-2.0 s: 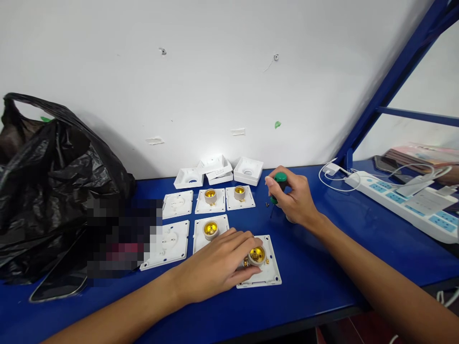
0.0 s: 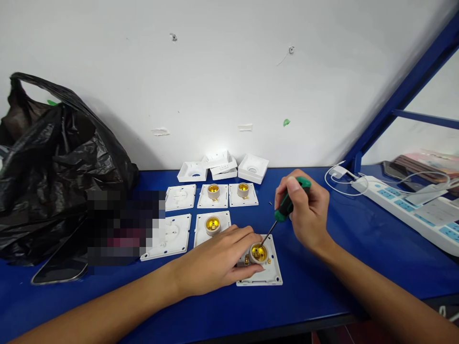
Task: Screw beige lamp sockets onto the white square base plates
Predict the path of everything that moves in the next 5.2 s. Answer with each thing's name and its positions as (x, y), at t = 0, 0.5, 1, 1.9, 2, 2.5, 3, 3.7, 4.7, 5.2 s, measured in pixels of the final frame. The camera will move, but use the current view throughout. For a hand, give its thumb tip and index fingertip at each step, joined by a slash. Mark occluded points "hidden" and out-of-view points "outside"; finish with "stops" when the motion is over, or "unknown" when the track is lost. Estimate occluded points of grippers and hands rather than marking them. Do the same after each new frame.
green and black screwdriver: (284, 208) (279, 214) (277, 216) stops
left hand: (262, 270)/(263, 248) (262, 269)/(263, 249) (262, 270)/(263, 249) (264, 270)/(261, 256) (264, 271)/(260, 259) (264, 269)/(260, 258) (265, 268)/(260, 252) (265, 269)/(260, 253) stops
right hand: (286, 177)/(281, 196) (273, 191)/(272, 205) (272, 195)/(273, 209) (267, 200)/(269, 209) (268, 199)/(269, 208) (272, 196)/(273, 207) (273, 195)/(272, 207) (269, 199)/(269, 209) stops

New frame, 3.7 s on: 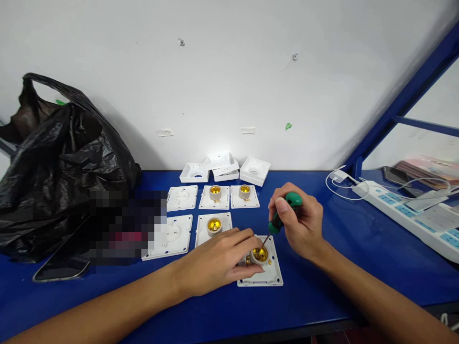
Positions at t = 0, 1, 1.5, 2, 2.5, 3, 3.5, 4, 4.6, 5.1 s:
green and black screwdriver: (278, 219) (278, 219) (277, 220) (275, 223) (275, 214) (277, 215) (268, 217) (274, 218) (277, 216) (274, 218)
right hand: (272, 201)/(272, 211) (272, 202)/(272, 212) (270, 204)/(271, 214) (264, 210)/(268, 218) (253, 219)/(260, 197) (253, 222)/(258, 195) (250, 231)/(250, 210) (261, 223)/(259, 214) (265, 221)/(262, 212) (261, 225)/(259, 215)

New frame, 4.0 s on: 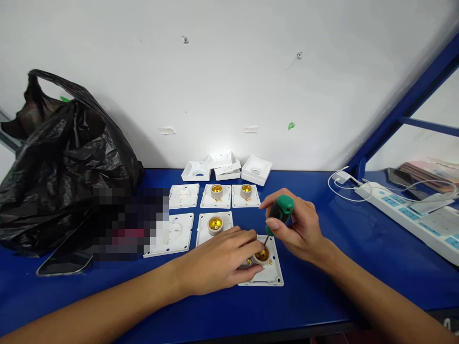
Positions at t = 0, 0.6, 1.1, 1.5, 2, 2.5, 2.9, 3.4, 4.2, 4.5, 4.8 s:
left hand: (263, 268)/(260, 262) (262, 269)/(260, 254) stops
right hand: (263, 223)/(261, 214) (267, 220)/(264, 211) (263, 224)/(262, 214) (266, 221)/(263, 213) (265, 222)/(262, 214) (262, 223)/(261, 214) (258, 224)/(258, 217) (255, 222)/(256, 217) stops

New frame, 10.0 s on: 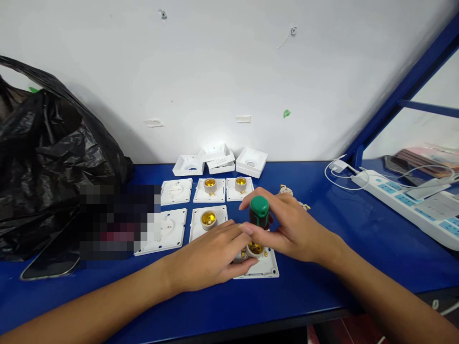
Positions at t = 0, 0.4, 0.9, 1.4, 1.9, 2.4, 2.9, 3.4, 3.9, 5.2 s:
green and black screwdriver: (259, 214) (259, 215) (258, 215) (257, 217) (257, 217) (257, 218) (257, 218) (257, 217) (257, 218) (270, 218)
left hand: (260, 262)/(252, 253) (258, 261)/(253, 254) (258, 260)/(252, 255) (259, 260)/(250, 255) (259, 260)/(247, 257) (257, 260)/(243, 260) (258, 260)/(246, 260) (257, 260)/(245, 260) (257, 262)/(247, 258) (257, 264)/(256, 253)
right hand: (240, 225)/(244, 215) (239, 228)/(243, 217) (238, 229)/(243, 218) (238, 230)/(242, 219) (238, 232)/(242, 220) (237, 230)/(242, 219) (238, 232)/(242, 220) (238, 232)/(242, 220) (237, 232)/(242, 221) (247, 230)/(252, 206)

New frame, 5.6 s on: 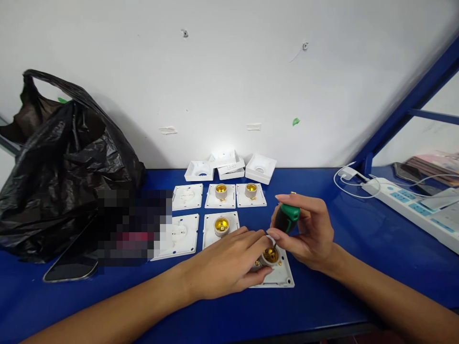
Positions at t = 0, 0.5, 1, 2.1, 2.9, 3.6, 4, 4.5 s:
green and black screwdriver: (285, 221) (291, 219) (293, 215) (283, 215) stops
right hand: (267, 232)/(280, 201) (270, 230)/(295, 200) (274, 223)/(297, 195) (275, 231)/(281, 193) (277, 223)/(282, 190) stops

